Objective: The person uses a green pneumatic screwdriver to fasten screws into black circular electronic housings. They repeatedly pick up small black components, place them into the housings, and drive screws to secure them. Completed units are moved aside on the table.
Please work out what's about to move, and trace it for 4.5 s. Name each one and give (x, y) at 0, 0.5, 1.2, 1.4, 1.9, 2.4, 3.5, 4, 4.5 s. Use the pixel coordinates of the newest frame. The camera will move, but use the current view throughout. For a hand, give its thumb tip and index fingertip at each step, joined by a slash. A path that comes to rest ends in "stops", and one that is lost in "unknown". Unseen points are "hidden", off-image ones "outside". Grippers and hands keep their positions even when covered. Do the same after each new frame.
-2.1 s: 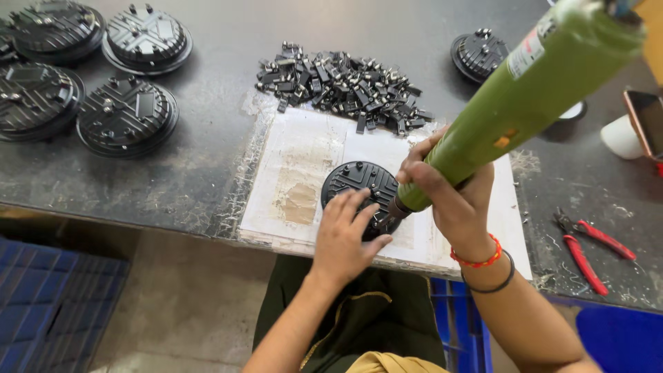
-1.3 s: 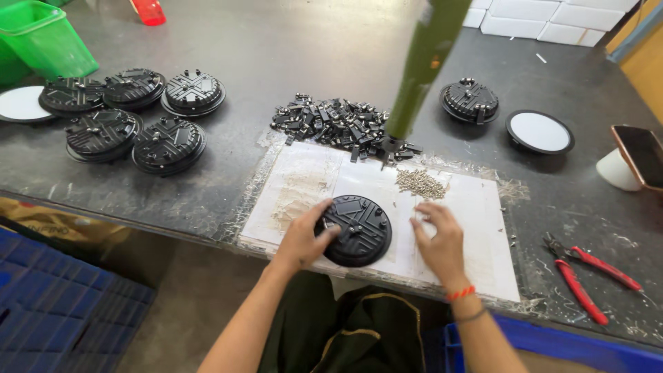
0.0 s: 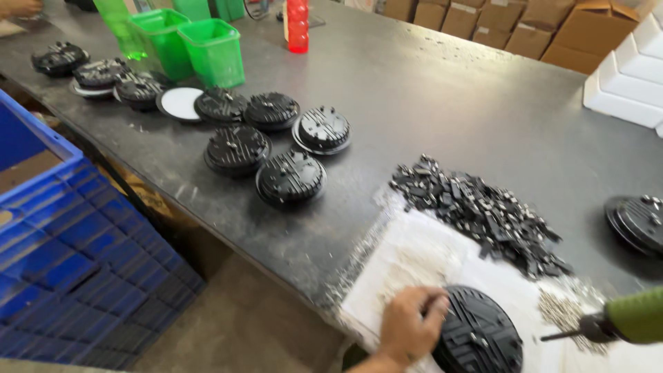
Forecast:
green power screwdriver: (627, 319) (627, 319) (627, 319) (627, 319) outside outside outside outside outside
round black housing: (477, 334) (478, 343) (441, 337) (434, 334) (435, 329) (438, 329) (448, 318) stops
left hand: (443, 300)/(441, 295) (447, 307)/(443, 302) (426, 302)/(420, 283) (424, 293)/(428, 283) (443, 284)/(450, 282) (446, 283)/(455, 283) outside unknown

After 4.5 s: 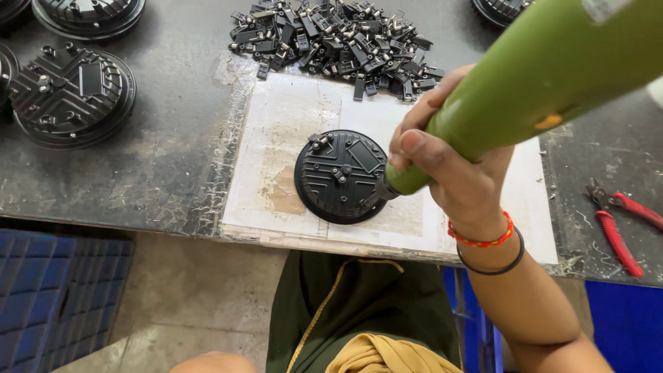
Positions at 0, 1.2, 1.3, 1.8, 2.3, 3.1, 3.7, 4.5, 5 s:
green power screwdriver: (528, 88) (466, 38) stops
small black spring clip: (263, 70) (245, 54) (257, 77) (368, 223) (381, 225) (372, 217) (378, 241) (372, 213) hidden
left hand: outside (253, 56)/(250, 35) (273, 80)/(270, 62) (367, 232)/(368, 210) (371, 233)/(368, 224) (356, 216)/(360, 225) (377, 245)/(371, 251) (363, 193)/(357, 184) (367, 189)/(368, 181)
right hand: (414, 136)/(440, 102) (425, 175)/(419, 173) (421, 177)/(416, 172) (380, 227)/(377, 218) (393, 229)/(391, 219) (384, 229)/(379, 222) (384, 249)/(383, 259) (369, 221)/(386, 220) (368, 231)/(367, 208)

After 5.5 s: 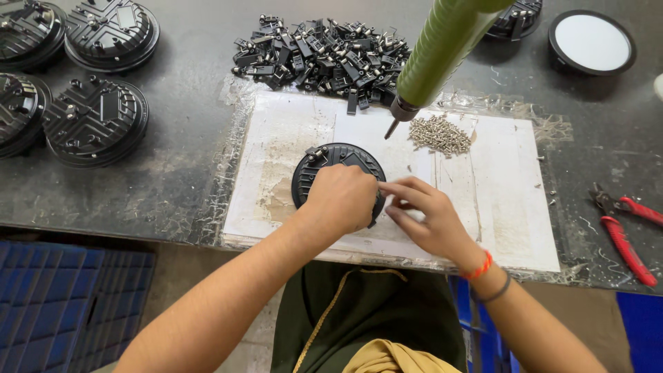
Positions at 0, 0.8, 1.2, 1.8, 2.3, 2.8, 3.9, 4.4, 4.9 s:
green power screwdriver: (440, 47) (440, 47) (440, 47) (440, 47) (495, 36) (613, 99) (528, 110) (517, 52) outside
round black housing: (338, 186) (362, 178) (366, 170) stops
left hand: (361, 208)/(357, 202) (372, 211)/(369, 208) (386, 200)/(379, 200) (391, 198)/(382, 199) (389, 198)/(381, 198) (389, 198)/(381, 198) (392, 203)/(383, 208) (390, 206)/(382, 194) (373, 207)/(356, 177)
right hand: (386, 217)/(376, 197) (416, 174)/(411, 166) (413, 177)/(414, 169) (403, 199)/(401, 188) (447, 131)/(458, 74) (491, 116)/(521, 110) (451, 148)/(483, 133) (425, 129)/(448, 109) (508, 129)/(474, 116)

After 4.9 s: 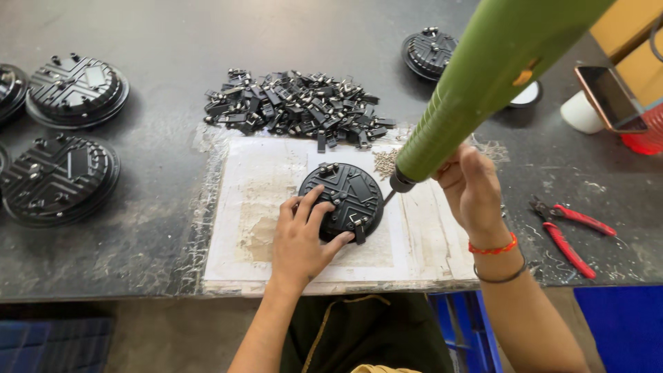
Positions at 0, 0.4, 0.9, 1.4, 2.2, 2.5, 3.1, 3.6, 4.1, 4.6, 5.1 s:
green power screwdriver: (487, 73) (487, 73) (487, 73) (487, 73) (487, 73) (465, 85) (495, 141) (491, 144) (488, 159) (465, 128) (431, 149)
round black housing: (341, 202) (341, 202) (342, 211) (341, 213) (340, 211) (341, 212) (339, 210) (338, 210) (335, 209) (337, 212) (351, 232)
left hand: (349, 236)/(329, 209) (351, 238)/(341, 201) (356, 249)/(341, 213) (357, 248)/(342, 212) (357, 248)/(342, 211) (357, 248)/(341, 206) (358, 248)/(342, 206) (360, 250)/(343, 207) (364, 252)/(346, 208) (389, 251)/(373, 216) (372, 256)/(378, 247)
right hand: (454, 157)/(427, 148) (406, 182)/(414, 180) (410, 187)/(411, 181) (408, 194)/(405, 189) (375, 173)/(385, 144) (377, 137)/(393, 126) (392, 182)/(411, 167) (389, 186)/(412, 166) (382, 194)/(405, 171) (416, 170)/(425, 152) (426, 153)/(430, 138)

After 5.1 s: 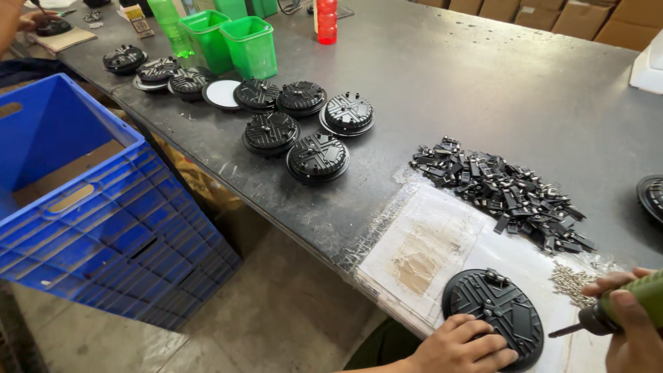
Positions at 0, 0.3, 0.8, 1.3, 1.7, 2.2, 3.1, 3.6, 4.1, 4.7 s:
green power screwdriver: (627, 304) (648, 307) outside (595, 162) (595, 162) (595, 162) (595, 162) (595, 162) (641, 222) outside
round black housing: (493, 318) (494, 334) (491, 339) outside outside outside outside stops
round black housing: (317, 157) (317, 157) (317, 157) (317, 157) (317, 157) (317, 157) (318, 156) (452, 256) (465, 289) (481, 297)
left hand: (493, 362)/(506, 358) (495, 372)/(504, 369) outside (480, 334)/(474, 300) (454, 323)/(445, 301) (447, 327)/(440, 312) (344, 175)/(329, 141) (419, 253)/(427, 246) (436, 293)/(435, 270) (476, 273)/(479, 262)
right hand: (620, 302)/(633, 290) (626, 307)/(640, 295) (592, 321)/(602, 295) outside outside outside outside/(569, 360) (651, 355)/(631, 325) (552, 257)/(573, 236) (580, 278)/(609, 274)

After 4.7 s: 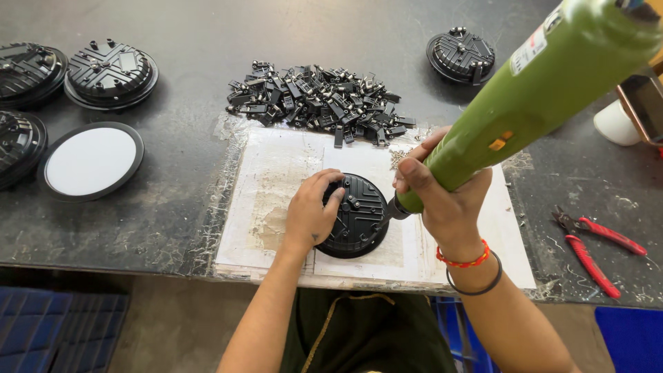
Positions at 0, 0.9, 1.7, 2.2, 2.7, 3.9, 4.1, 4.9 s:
green power screwdriver: (513, 109) (501, 106) (510, 144) (437, 75) (401, 73) (396, 72) (402, 59) (531, 67)
left hand: (341, 190)/(340, 177) (339, 191)/(339, 178) (340, 194)/(339, 181) (304, 173)/(306, 163) (312, 182)/(312, 163) (311, 188)/(314, 163) (314, 182)/(317, 159) (337, 130)/(329, 135)
right hand: (406, 162)/(423, 147) (397, 167)/(412, 157) (388, 191)/(412, 164) (363, 107)/(379, 104) (336, 102)/(348, 103) (328, 116)/(341, 106) (330, 107)/(343, 99) (463, 196)/(453, 198)

